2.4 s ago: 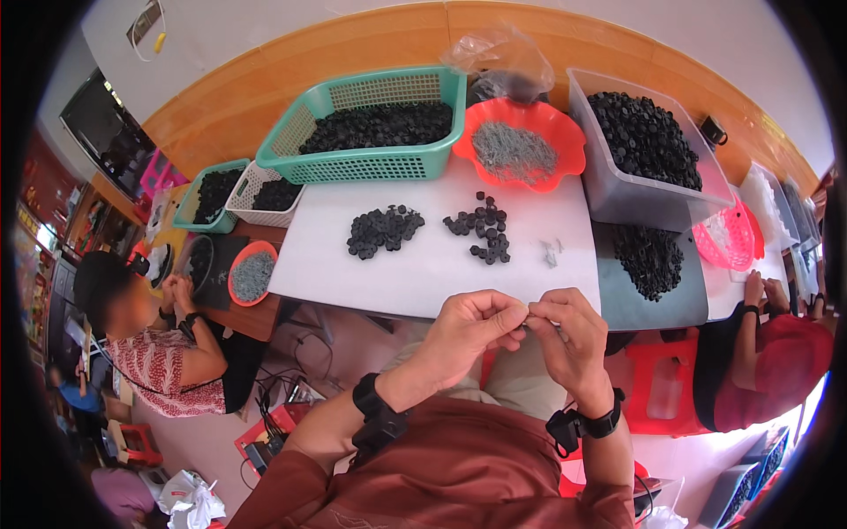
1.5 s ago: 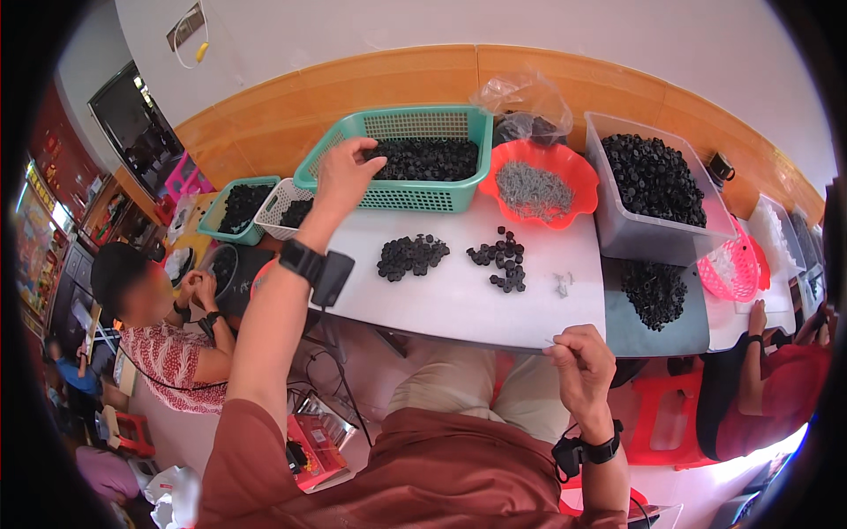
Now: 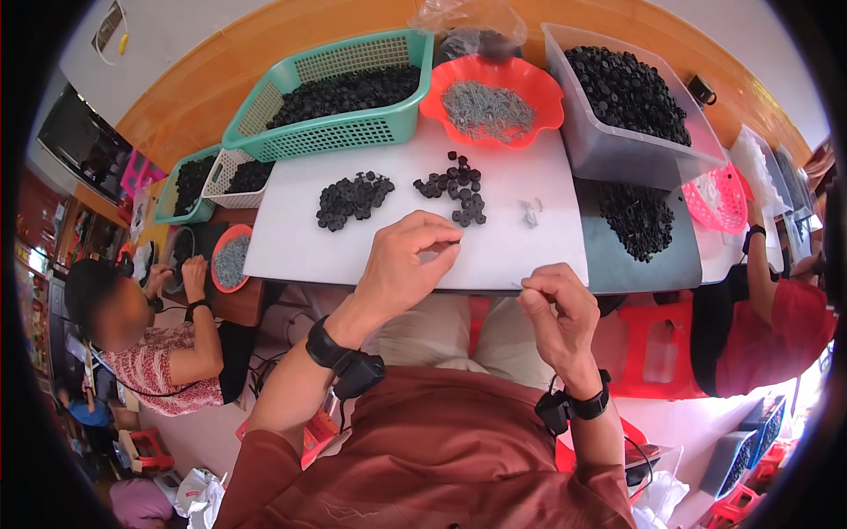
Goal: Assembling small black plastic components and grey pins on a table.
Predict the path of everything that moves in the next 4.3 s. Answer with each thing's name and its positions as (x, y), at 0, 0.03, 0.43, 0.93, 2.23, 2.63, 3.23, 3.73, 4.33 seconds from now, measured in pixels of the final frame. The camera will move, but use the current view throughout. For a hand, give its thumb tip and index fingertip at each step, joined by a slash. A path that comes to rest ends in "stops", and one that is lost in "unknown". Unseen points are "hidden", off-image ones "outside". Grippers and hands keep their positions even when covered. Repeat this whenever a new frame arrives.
small grey pin: (517, 284) (515, 283) (495, 284) hidden hidden (494, 285) hidden hidden hidden
small black plastic component: (455, 241) (458, 246) (485, 282) (484, 289) (491, 301) (487, 288) (482, 273) (487, 278) (495, 277)
left hand: (453, 247)/(456, 235) (455, 252)/(459, 239) (481, 292)/(479, 257) (479, 300)/(483, 264) (487, 312)/(495, 282) (484, 301)/(484, 275) (464, 277)/(474, 261) (468, 274)/(484, 266) (478, 269)/(488, 263)
right hand: (522, 294)/(527, 286) (521, 292)/(525, 285) (503, 289)/(506, 280) (500, 306)/(499, 296) (502, 310)/(503, 302) (499, 301)/(500, 291) (485, 289)/(488, 269) (486, 291)/(490, 271) (490, 284)/(499, 266)

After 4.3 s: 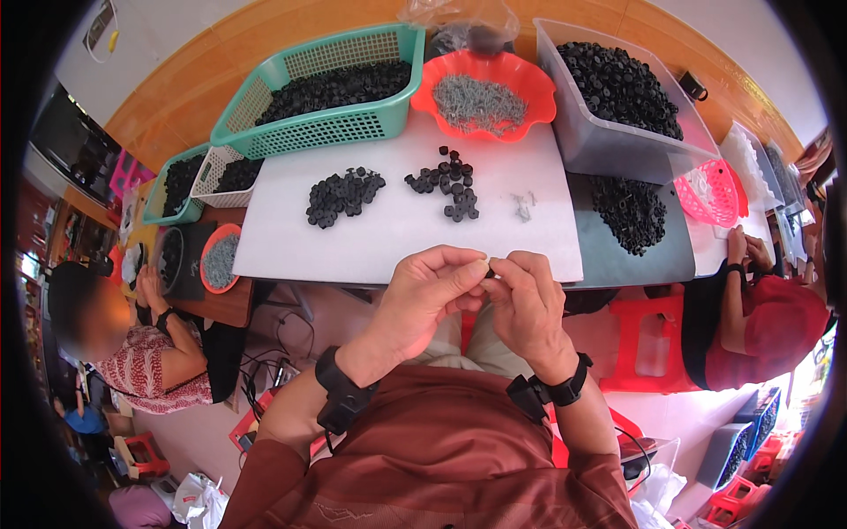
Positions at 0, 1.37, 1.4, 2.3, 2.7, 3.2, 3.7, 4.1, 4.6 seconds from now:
small grey pin: hidden (510, 260) (510, 261) (500, 260) (491, 262) (475, 266) hidden hidden hidden
small black plastic component: (490, 271) (519, 265) (519, 265) (509, 265) (500, 265) (485, 267) (481, 268) (486, 272) (488, 276)
round black plastic cap: hidden (450, 217) (451, 219) (458, 243) (459, 250) (464, 259) (473, 264) (478, 268) (483, 272)
left hand: (473, 263)/(483, 257) (451, 228)/(449, 215) (452, 230)/(449, 216) (447, 245)/(455, 231) (444, 251)/(454, 235) (446, 260)/(460, 242) (455, 266)/(471, 248) (462, 270)/(474, 255) (467, 274)/(479, 259)
right hand: (485, 278)/(494, 260) (514, 274)/(525, 258) (513, 274)/(524, 259) (503, 273)/(511, 259) (494, 275)/(504, 257) (479, 278)/(490, 257) (477, 281)/(486, 258) (481, 282)/(490, 259) (485, 285)/(495, 264)

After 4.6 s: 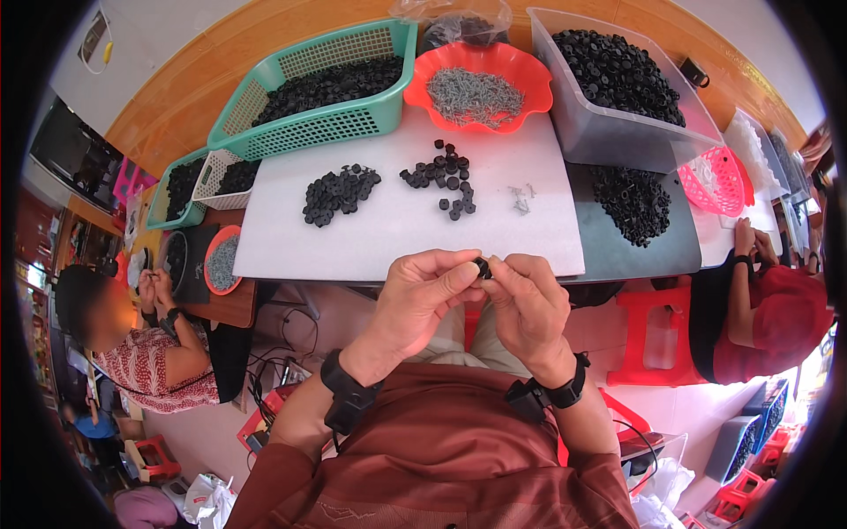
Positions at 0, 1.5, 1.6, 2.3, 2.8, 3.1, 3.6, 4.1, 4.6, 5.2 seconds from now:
small black plastic component: (484, 271) (492, 280) (493, 280) (462, 284) (460, 290) (458, 287) (456, 278) (442, 268) (437, 268) (436, 264)
round black plastic cap: (479, 267) (489, 278) (490, 278) (460, 284) (459, 290) (457, 287) (455, 278) (440, 268) (437, 268) (434, 264)
left hand: (463, 270)/(476, 254) (481, 284)/(492, 270) (479, 284)/(489, 271) (452, 293)/(461, 277) (455, 299)/(461, 285) (452, 294)/(458, 281) (449, 285)/(455, 272) (436, 276)/(440, 263) (432, 273)/(435, 260) (428, 269)/(432, 256)
right hand: (482, 280)/(491, 259) (487, 288)/(499, 276) (486, 290)/(497, 276) (531, 215)/(532, 203) (527, 211)/(528, 200) (531, 211)/(530, 203) (533, 207)/(533, 200) (534, 208)/(537, 195) (536, 206)/(536, 189) (537, 206)/(540, 189)

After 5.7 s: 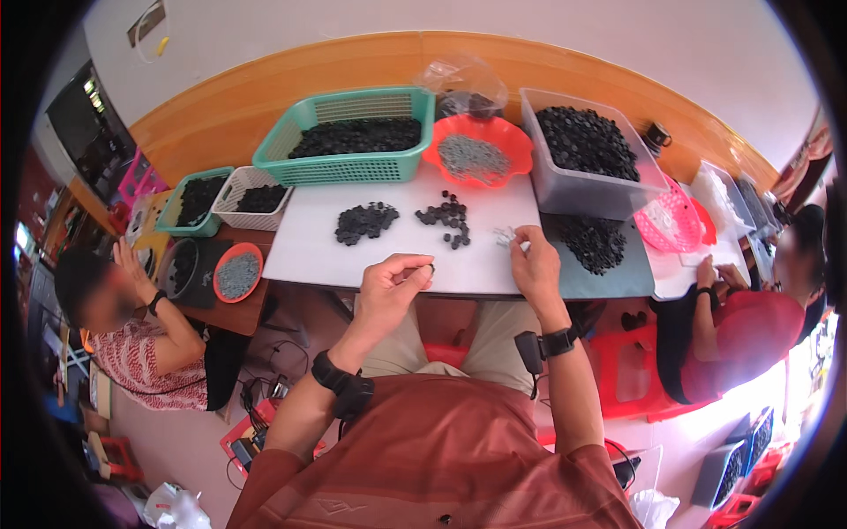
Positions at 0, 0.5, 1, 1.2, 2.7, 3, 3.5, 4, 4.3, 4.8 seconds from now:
small black plastic component: (431, 267) (405, 221) (359, 169) hidden hidden hidden hidden hidden hidden hidden
round black plastic cap: (431, 267) (405, 221) (359, 169) hidden hidden hidden hidden hidden hidden hidden
small grey pin: hidden hidden hidden hidden (507, 246) (510, 247) (509, 248) (510, 247) (521, 234) (522, 236)
left hand: (427, 271)/(431, 261) (405, 229)/(404, 216) (364, 175)/(361, 164) (355, 179)/(352, 169) (488, 241)/(494, 225) (495, 249)/(501, 237) (497, 250)/(499, 240) (500, 250)/(497, 241) (496, 248)/(494, 240) (492, 252)/(491, 242)

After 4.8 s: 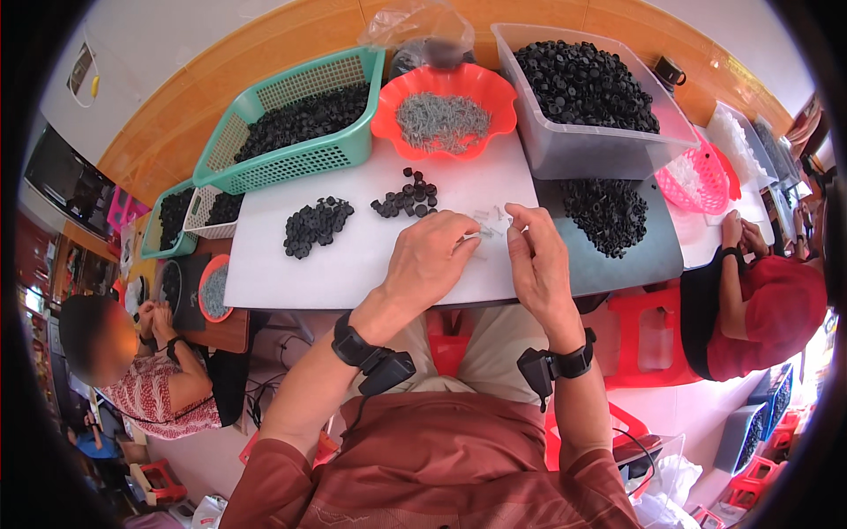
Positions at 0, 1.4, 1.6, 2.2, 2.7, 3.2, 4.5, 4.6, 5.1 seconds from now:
small black plastic component: hidden hidden hidden hidden hidden (436, 233) (438, 234) (436, 242) (442, 262)
left hand: (474, 244)/(472, 230) (438, 213)/(436, 205) (396, 205)/(393, 194) (417, 218)/(420, 203) (429, 225)/(427, 210) (434, 241)/(428, 228) (434, 252)/(435, 234) (437, 255)/(439, 234) (431, 269)/(440, 253)
right hand: (516, 233)/(511, 213) (512, 230)/(510, 218) (510, 228)/(509, 217) (501, 230)/(502, 220) (502, 229)/(503, 221) (504, 232)/(505, 225) stops

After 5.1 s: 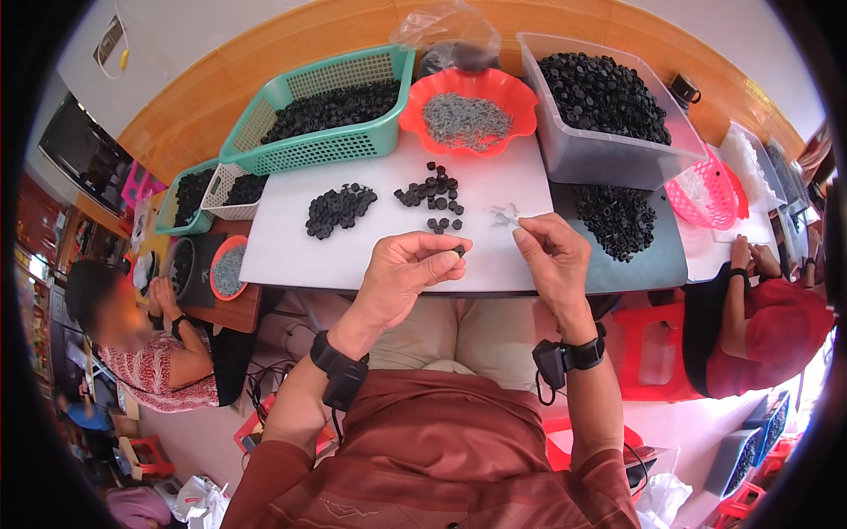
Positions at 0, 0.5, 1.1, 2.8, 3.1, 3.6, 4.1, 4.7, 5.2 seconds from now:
small grey pin: (513, 225) (463, 273) (459, 284) (467, 289) (468, 287) (472, 283) hidden hidden (491, 279)
small black plastic component: (459, 250) (457, 268) (454, 285) (466, 298) (468, 295) (471, 291) (475, 287) (484, 285) (499, 284)
left hand: (449, 256)/(458, 242) (443, 271)/(456, 257) (445, 289)/(455, 274) (451, 291)/(465, 281) (450, 290)/(468, 271) (454, 286)/(470, 272) (458, 285)/(467, 276) (465, 281)/(470, 269) (431, 213)/(430, 197)
right hand: (517, 234)/(519, 224) (470, 279)/(470, 266) (468, 289)/(464, 279) (464, 312)/(466, 277) (467, 306)/(469, 275) (470, 301)/(474, 281) (477, 298)/(480, 280) (479, 291)/(489, 273) (493, 291)/(503, 273)

